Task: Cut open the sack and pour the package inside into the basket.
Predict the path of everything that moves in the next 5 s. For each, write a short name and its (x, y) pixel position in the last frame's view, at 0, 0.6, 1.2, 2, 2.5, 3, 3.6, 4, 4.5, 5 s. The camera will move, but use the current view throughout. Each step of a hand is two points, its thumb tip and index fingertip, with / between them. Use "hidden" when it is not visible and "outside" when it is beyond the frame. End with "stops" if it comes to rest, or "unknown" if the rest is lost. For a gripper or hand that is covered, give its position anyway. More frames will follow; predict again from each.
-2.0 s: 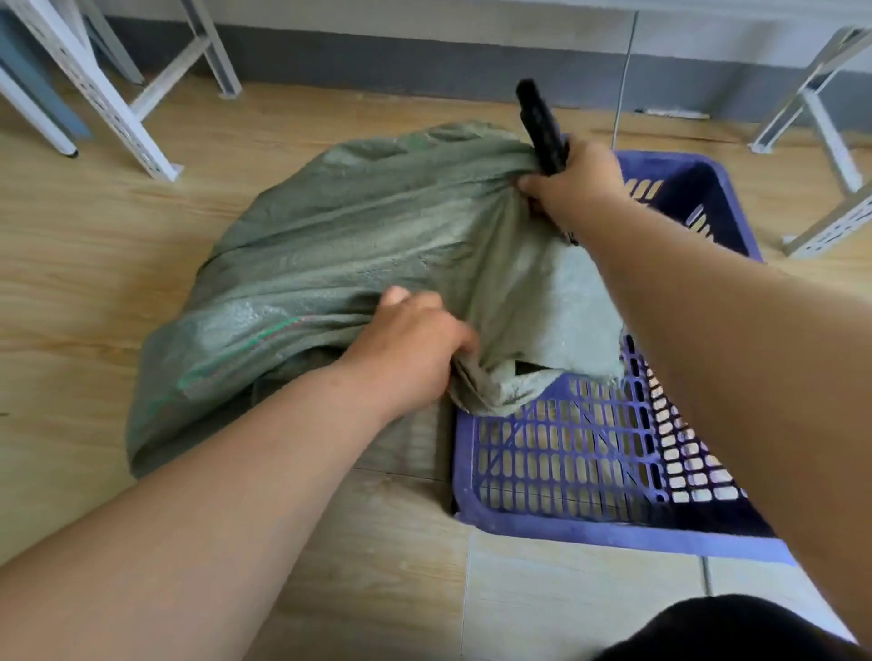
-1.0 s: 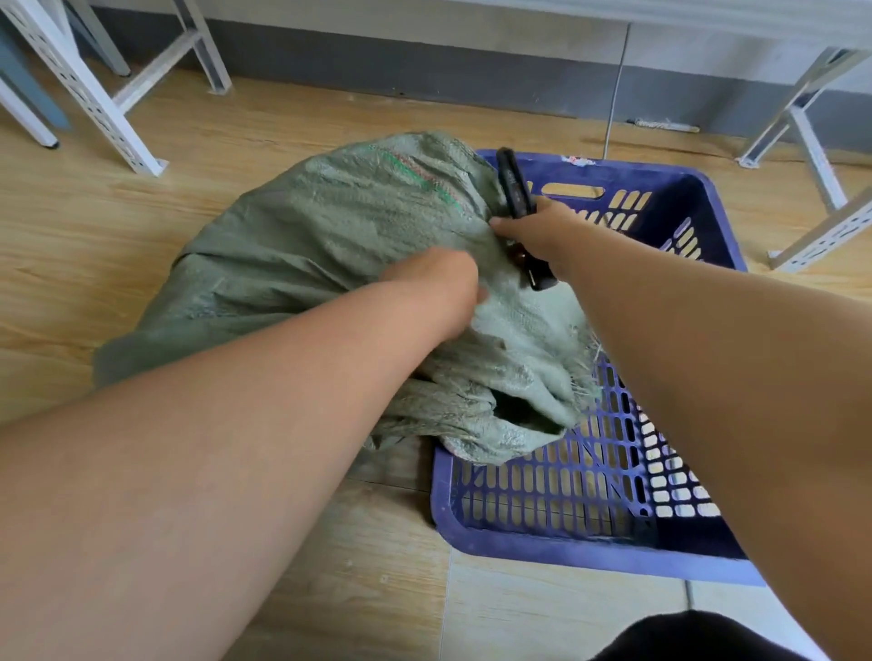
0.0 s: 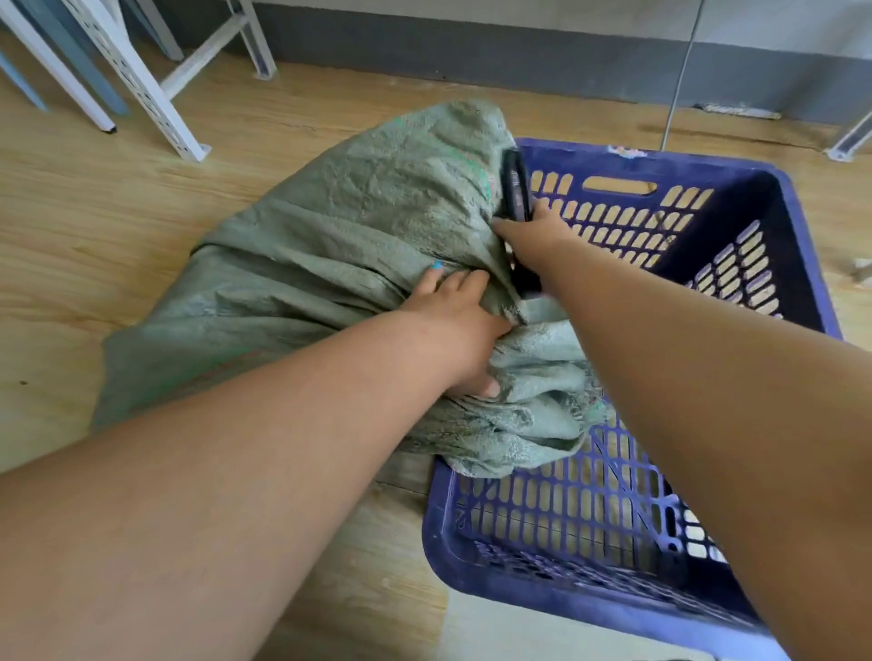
green woven sack: (361, 259) (351, 285) (336, 310) (345, 291) (319, 338) (281, 350) (293, 352) (333, 328) (381, 301) (400, 253)
black utility knife: (519, 218) (528, 318) (536, 317) (528, 372) (239, 194) (162, 256) (317, 161) (414, 146) (539, 159) (617, 212)
left hand: (502, 384)/(511, 313) (445, 428)/(475, 360) (477, 520)/(489, 506) (471, 423)/(488, 386) (197, 279)/(157, 275) (133, 294)/(134, 286) (158, 299)/(169, 331) (186, 304)/(199, 328) (244, 247)/(230, 267) (264, 244)/(249, 240)
right hand: (480, 221)/(506, 210) (474, 334)/(490, 331) (500, 335)/(511, 326) (496, 369)/(497, 372) (232, 231)/(237, 190) (183, 281)/(200, 270) (321, 209)/(325, 192) (392, 194)/(404, 172) (499, 201)/(527, 191) (584, 224)/(597, 225)

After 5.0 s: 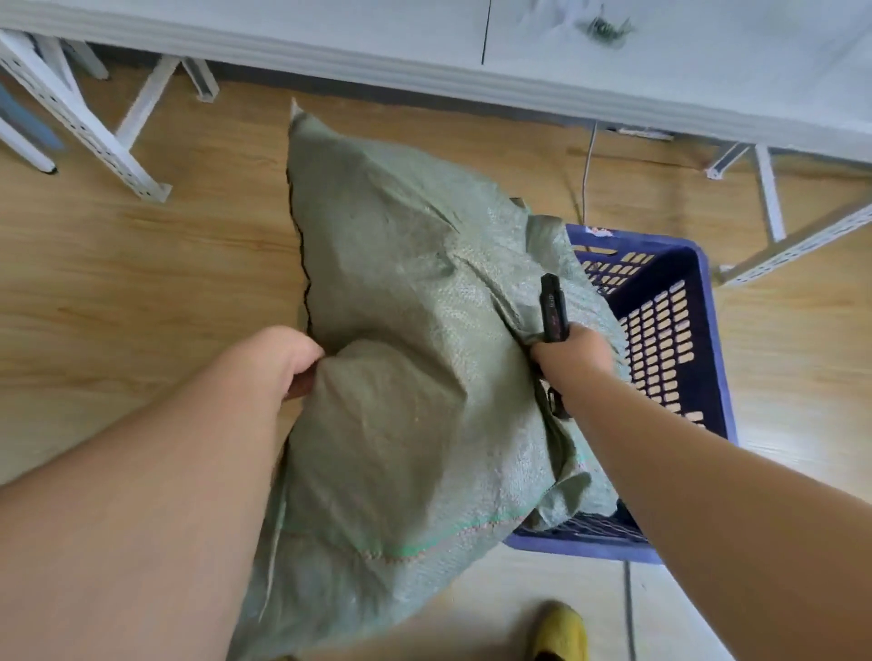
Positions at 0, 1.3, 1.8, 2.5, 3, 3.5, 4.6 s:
green woven sack: (422, 368) hidden hidden outside hidden hidden hidden

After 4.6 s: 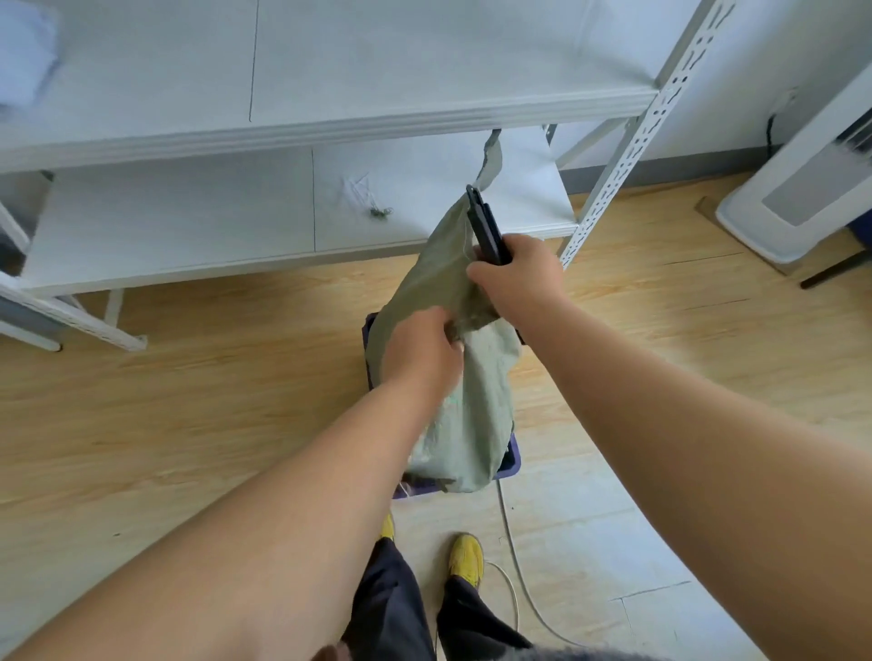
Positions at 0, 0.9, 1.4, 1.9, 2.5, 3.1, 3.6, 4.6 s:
green woven sack: (456, 354) (462, 401) (464, 383) (459, 369) (419, 330) (450, 296) (468, 296) (482, 362)
black utility knife: (490, 243) (499, 280) (503, 239) (503, 228) (466, 215) (433, 171) (422, 154) (431, 169)
left hand: (444, 339)/(454, 344) (464, 285)/(470, 251) (434, 311)/(442, 314) (442, 288)/(398, 229) (381, 242)/(364, 235) (371, 228)/(369, 226) (400, 217)/(388, 221) (391, 320)/(382, 347)
right hand: (482, 271)/(477, 263) (455, 303)/(474, 290) (463, 258)/(481, 260) (468, 242)/(480, 248) (453, 239)/(457, 221) (444, 194)/(435, 197) (411, 199)/(392, 173) (414, 210)/(399, 204)

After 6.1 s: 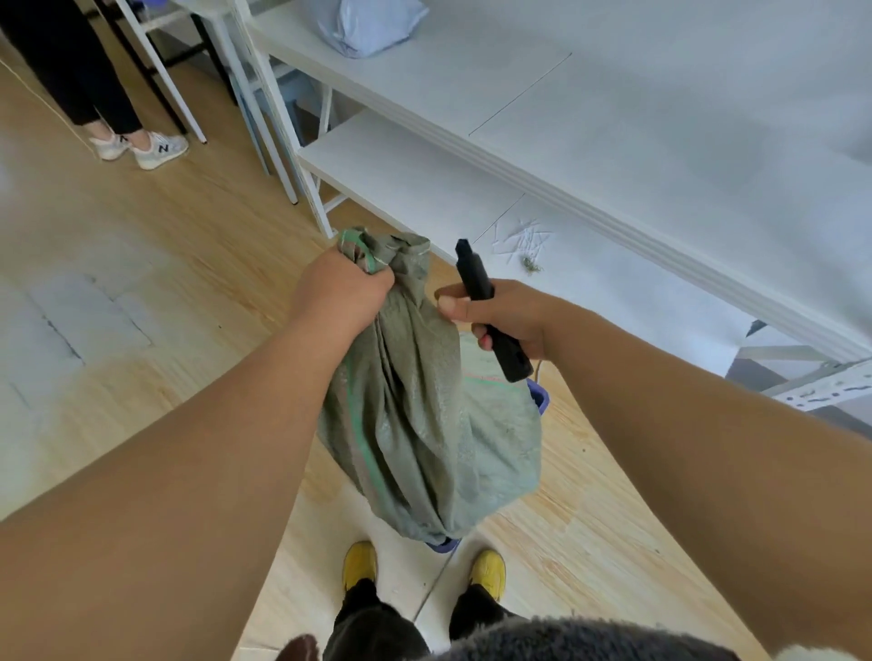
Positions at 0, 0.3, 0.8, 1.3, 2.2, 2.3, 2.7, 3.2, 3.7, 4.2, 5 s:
green woven sack: (422, 395) (421, 401) (393, 402) (392, 403) (402, 387) (410, 374) (429, 370) (399, 353) (412, 324) (409, 335) (431, 336)
black utility knife: (489, 311) (472, 347) (440, 385) (448, 448) (429, 437) (448, 440) (471, 430) (514, 438) (518, 419) (449, 384) (475, 392)
left hand: (390, 265)/(375, 278) (410, 261)/(394, 280) (403, 407)/(398, 370) (405, 370)/(391, 374) (434, 340)/(437, 351) (454, 343)/(461, 342) (437, 462)/(420, 409) (367, 345)/(367, 340) (364, 290)/(361, 284) (420, 308)/(407, 295) (386, 353)/(402, 337)
right hand: (438, 308)/(440, 302) (404, 354)/(429, 317) (391, 352)/(411, 364) (411, 430)/(430, 433) (385, 406)/(414, 415) (422, 404)/(434, 420) (441, 398)/(452, 413) (478, 412)/(483, 405) (492, 395)/(499, 383) (399, 361)/(435, 340) (436, 358)/(444, 359)

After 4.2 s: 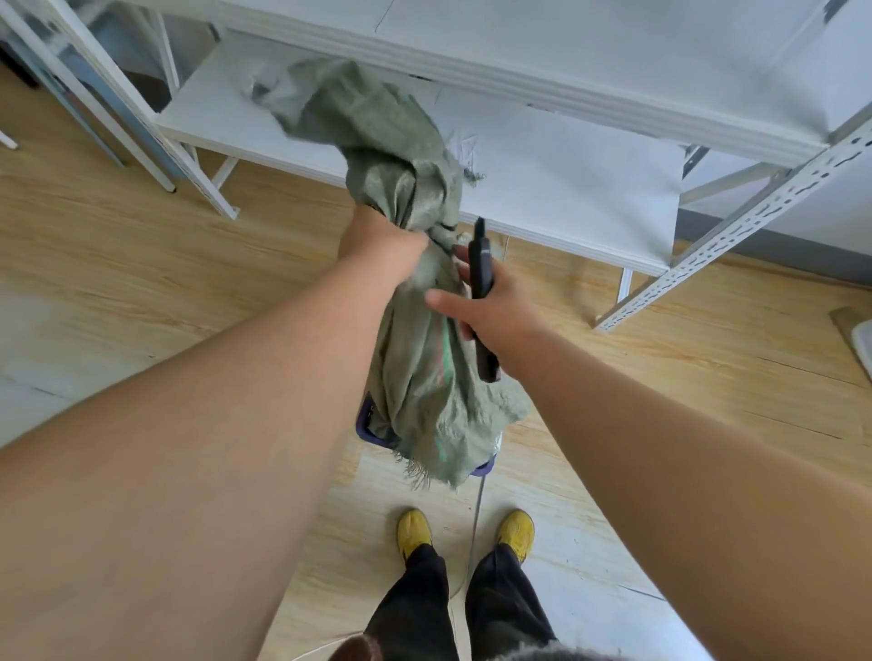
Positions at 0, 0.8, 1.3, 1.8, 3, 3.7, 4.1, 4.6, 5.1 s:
green woven sack: (416, 266) (441, 259) (448, 238) (447, 212) (479, 205) (474, 150) (466, 177) (468, 208) (456, 149)
black utility knife: (484, 300) (511, 300) (566, 308) (555, 303) (552, 245) (558, 150) (544, 202) (559, 206) (562, 156)
left hand: (420, 231)/(396, 223) (395, 295)/(404, 273) (343, 216)/(360, 194) (351, 170)/(358, 144) (450, 257)/(446, 208) (427, 195)/(438, 157) (453, 207)/(462, 173) (439, 235)/(431, 183) (405, 184)/(423, 168)
right hand: (425, 294)/(447, 261) (460, 279)/(463, 278) (526, 286)/(530, 277) (512, 281)/(517, 271) (503, 211)/(522, 207) (501, 108)/(510, 110) (497, 156)/(509, 170) (515, 198)/(534, 182) (502, 153)/(520, 117)

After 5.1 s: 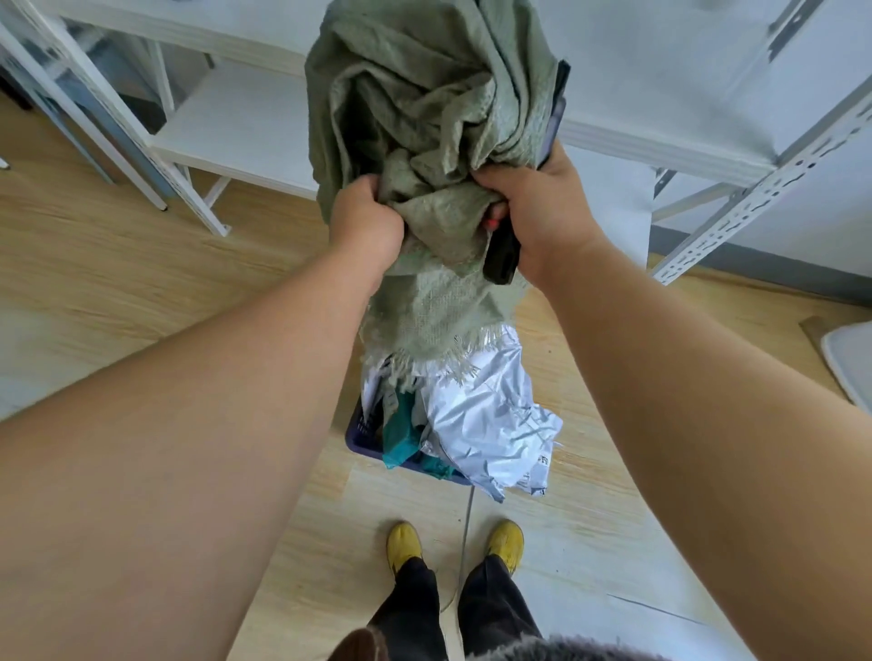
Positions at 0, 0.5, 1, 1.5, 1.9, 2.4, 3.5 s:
green woven sack: (436, 170) (465, 160) (470, 179) (480, 125) (447, 114) (484, 161) (451, 175)
black utility knife: (529, 177) (536, 195) (513, 263) (524, 205) (501, 205) (530, 265) (488, 244)
left hand: (391, 202)/(408, 187) (380, 149)/(396, 129) (453, 142)/(476, 121) (431, 234)/(411, 177) (460, 224)/(439, 200) (461, 187)/(467, 167) (442, 278)/(422, 239)
right hand: (476, 174)/(491, 144) (492, 167)/(509, 148) (448, 214)/(470, 206) (497, 125)/(516, 112) (467, 114)/(486, 90) (479, 221)/(498, 230) (476, 185)/(481, 195)

